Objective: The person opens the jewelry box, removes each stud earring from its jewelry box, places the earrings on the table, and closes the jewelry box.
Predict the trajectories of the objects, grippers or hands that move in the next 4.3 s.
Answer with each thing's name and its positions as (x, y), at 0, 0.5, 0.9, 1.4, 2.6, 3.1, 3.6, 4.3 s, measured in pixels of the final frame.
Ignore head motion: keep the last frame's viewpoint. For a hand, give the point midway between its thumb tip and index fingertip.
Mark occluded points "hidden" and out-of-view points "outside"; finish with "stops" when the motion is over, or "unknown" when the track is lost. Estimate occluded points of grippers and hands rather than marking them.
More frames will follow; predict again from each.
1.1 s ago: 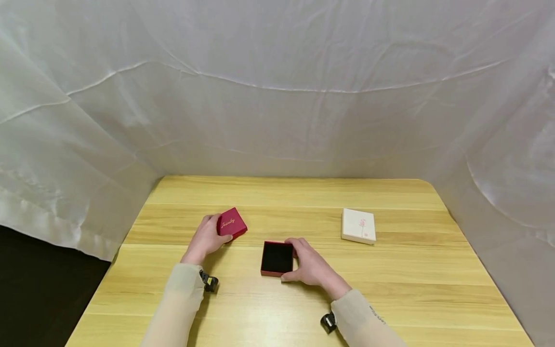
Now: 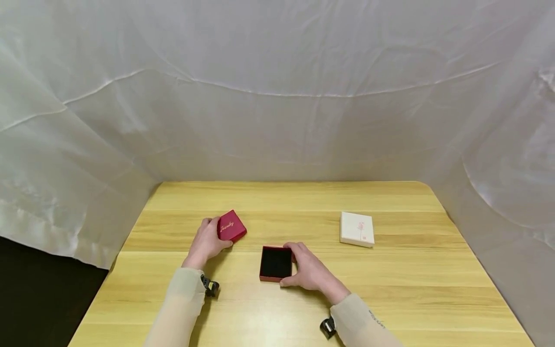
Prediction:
red jewelry box lid with gold lettering: (230, 227) (238, 225) (250, 230) (264, 242) (277, 260) stops
red jewelry box base with black insert: (276, 264) (276, 264) (276, 264) (276, 264) (277, 281) stops
left hand: (227, 229) (237, 227) (248, 233) (262, 244) (275, 260) (274, 262) stops

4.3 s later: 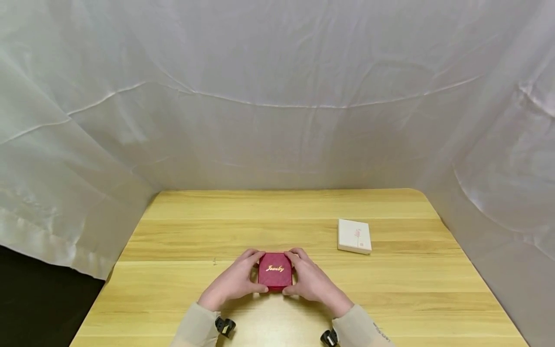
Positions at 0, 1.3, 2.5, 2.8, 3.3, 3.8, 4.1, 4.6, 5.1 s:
red jewelry box lid with gold lettering: (275, 269) (275, 270) (261, 260) (256, 259) (250, 256) (244, 256) stops
red jewelry box base with black insert: (276, 290) (274, 291) (262, 280) (256, 278) (250, 275) (244, 275) stops
left hand: (269, 269) (270, 266) (255, 254) (249, 252) (244, 250) (237, 250) (234, 250) (229, 244) (235, 257)
right hand: (285, 270) (283, 272) (272, 261) (267, 259) (261, 255) (254, 255) (252, 255) (260, 252) (278, 255)

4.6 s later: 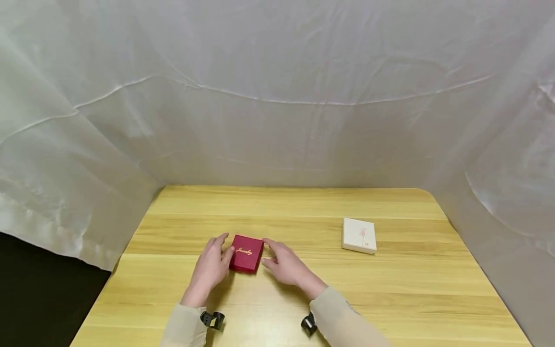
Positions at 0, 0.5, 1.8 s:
left hand: (233, 240) (239, 253) (291, 252)
right hand: (264, 249) (281, 252) (379, 219)

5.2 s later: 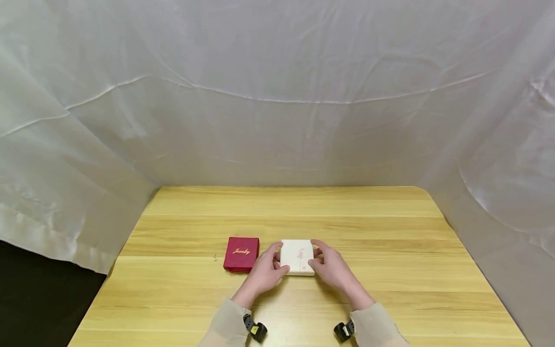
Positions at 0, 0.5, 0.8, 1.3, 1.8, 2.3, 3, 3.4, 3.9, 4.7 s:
right hand: (311, 250) (307, 253) (305, 257) (304, 257) (304, 258) (304, 259) (304, 260) (305, 257) stops

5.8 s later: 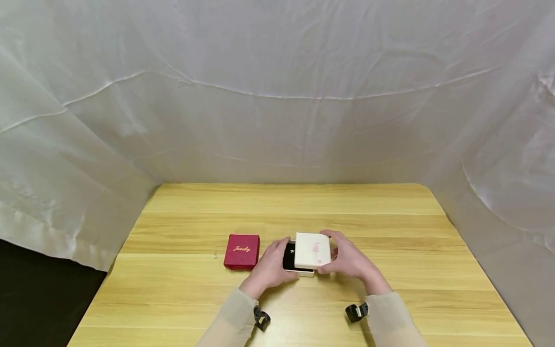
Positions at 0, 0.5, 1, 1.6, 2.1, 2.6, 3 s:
white jewelry box lid with pink print: (312, 250) (331, 243) (349, 242) (351, 240) (350, 232) stops
right hand: (322, 251) (341, 245) (357, 244) (359, 242) (359, 233) (358, 233) (347, 231)

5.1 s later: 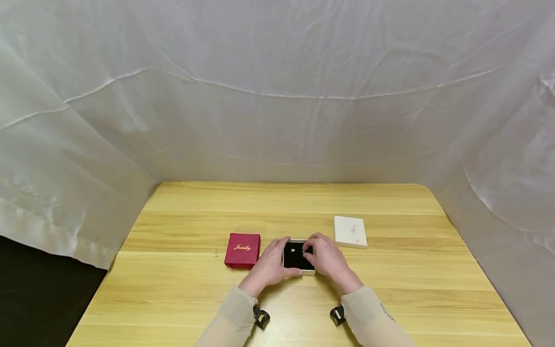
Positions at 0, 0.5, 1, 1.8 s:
star-shaped stud earring: (304, 252) (305, 253) (312, 245) (354, 259)
right hand: (305, 254) (306, 255) (315, 247) (360, 261)

